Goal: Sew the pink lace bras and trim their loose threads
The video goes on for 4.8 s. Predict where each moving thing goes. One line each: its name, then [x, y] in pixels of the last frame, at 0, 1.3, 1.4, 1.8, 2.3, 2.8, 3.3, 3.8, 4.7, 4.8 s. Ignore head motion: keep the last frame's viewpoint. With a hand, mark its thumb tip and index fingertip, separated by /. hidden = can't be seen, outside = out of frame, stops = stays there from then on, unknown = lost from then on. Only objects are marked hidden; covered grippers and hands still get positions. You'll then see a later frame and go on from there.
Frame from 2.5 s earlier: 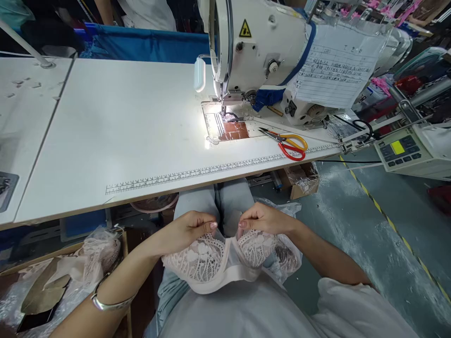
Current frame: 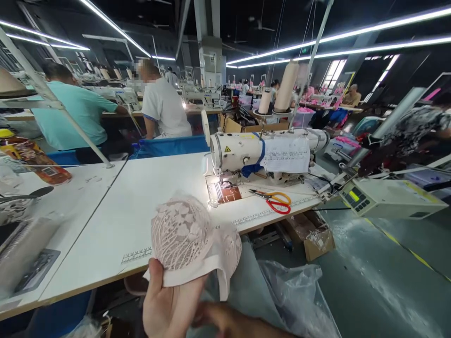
pink lace bra: [197, 246] [209, 221] stops
left hand: [159, 256]/[167, 228] [157, 228]/[157, 208] [158, 228]/[158, 208] [162, 230]/[163, 208] [163, 230]/[165, 207] [162, 228]/[168, 207] [164, 230]/[165, 209] [166, 229]/[168, 208] stops
right hand: outside/[189, 329] [259, 202]/[254, 194] [259, 202]/[254, 195] [258, 204]/[254, 195] [259, 203]/[255, 195] [257, 204]/[252, 195] [258, 204]/[253, 197] stops

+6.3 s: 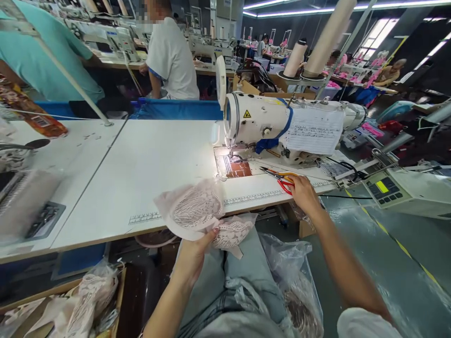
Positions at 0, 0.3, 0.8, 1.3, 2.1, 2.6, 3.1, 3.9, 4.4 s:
red and yellow handled scissors: [283, 180] [284, 190] [257, 225] [269, 226] [262, 233] [260, 233] [260, 233] [256, 232] [255, 232]
left hand: [220, 225]/[213, 210] [219, 226]/[219, 218] [223, 231]/[223, 225] stops
right hand: [291, 183]/[285, 177] [283, 194]/[287, 193] [245, 237]/[256, 228] [257, 231]/[266, 226] [263, 236]/[268, 236] [263, 238]/[274, 239] [265, 236]/[278, 236] [261, 239]/[274, 235] [264, 234]/[275, 233]

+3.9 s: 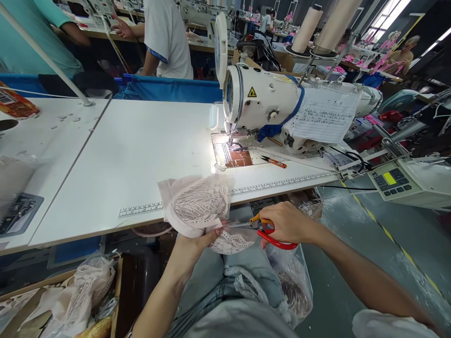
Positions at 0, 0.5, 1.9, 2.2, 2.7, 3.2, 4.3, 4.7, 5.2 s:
red and yellow handled scissors: [258, 225] [257, 225] [256, 225] [255, 225] [255, 226] [264, 222] [238, 212] [257, 200] [293, 175]
left hand: [225, 227]/[222, 219] [224, 227]/[222, 219] [225, 226]/[222, 219] [225, 226]/[222, 219] [225, 226]/[221, 216] [226, 226]/[223, 217] [229, 231]/[222, 208] [225, 227]/[220, 214] [217, 222]/[216, 214]
right hand: [262, 232]/[276, 228] [265, 227]/[278, 226] [255, 238]/[265, 228] [256, 236]/[265, 228] [259, 231]/[272, 231] [255, 225]/[268, 222] [225, 233]/[235, 220] [248, 204]/[258, 205] [300, 176]/[298, 171]

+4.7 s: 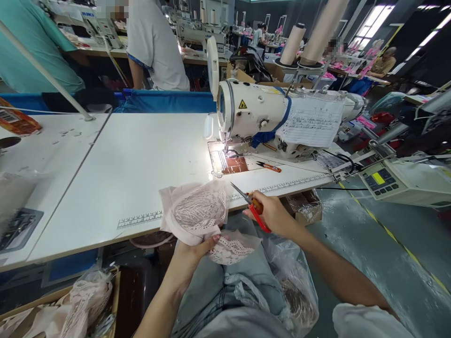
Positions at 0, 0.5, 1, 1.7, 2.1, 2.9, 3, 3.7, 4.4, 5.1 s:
pink lace bra: [207, 221] [205, 221] [208, 222] [205, 241] [221, 266] [227, 282] [227, 282] [227, 276] [229, 295] [230, 298]
red and yellow handled scissors: [252, 206] [287, 179] [287, 174] stops
left hand: [220, 234]/[217, 221] [213, 229]/[212, 222] [209, 228]/[214, 215] [168, 242]/[188, 226] [142, 284]/[133, 290] [219, 262]/[212, 264] unknown
right hand: [243, 210]/[253, 210] [294, 180]/[292, 175] [243, 234]/[235, 214] [227, 249]/[224, 247] [232, 255]/[229, 260] [237, 270]/[231, 272] [236, 272]/[230, 273] [238, 252]/[254, 252] [249, 270]/[256, 264] [249, 272]/[258, 263]

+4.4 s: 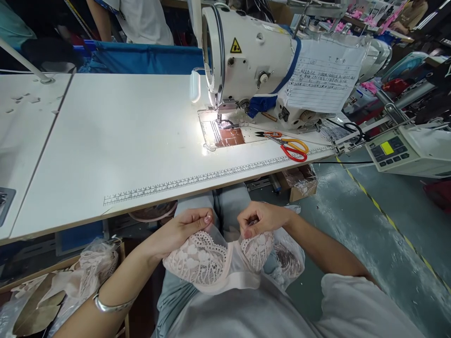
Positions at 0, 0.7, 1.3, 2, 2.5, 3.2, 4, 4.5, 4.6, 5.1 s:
pink lace bra: [224, 263] [224, 265] [230, 253] [227, 230] [224, 231] [221, 234] stops
red and yellow handled scissors: [288, 146] [288, 146] [288, 146] [288, 147] [259, 195] [250, 224] [250, 226] stops
left hand: [217, 217]/[203, 232] [218, 218]/[202, 232] [225, 235]/[221, 238] [228, 233]/[225, 233] [227, 225]/[228, 229] [227, 226]/[229, 230] [227, 229]/[228, 234] [228, 230]/[226, 236] stops
right hand: [244, 241]/[252, 234] [244, 243]/[254, 233] [239, 240]/[249, 233] [298, 150]/[290, 143] [257, 198]/[263, 191] [251, 231]/[256, 221] [253, 232]/[253, 224] [248, 239]/[254, 227] [249, 237]/[256, 229] [250, 241]/[255, 228]

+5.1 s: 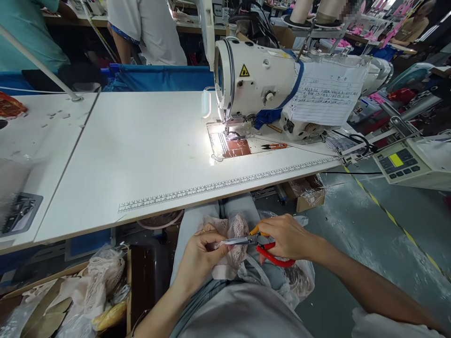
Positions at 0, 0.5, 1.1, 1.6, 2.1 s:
pink lace bra: [229, 248] [230, 247] [231, 260] [240, 304] [253, 308]
red and yellow handled scissors: [256, 241] [267, 217] [305, 167] [337, 170] [337, 170]
left hand: [233, 242]/[232, 249] [234, 242]/[232, 248] [229, 242]/[218, 260] [248, 278]/[231, 291] [237, 288]/[225, 288]
right hand: [256, 253]/[261, 240] [263, 218]/[272, 219] [308, 170]/[306, 162] [285, 181]/[279, 177] [256, 294]/[270, 280]

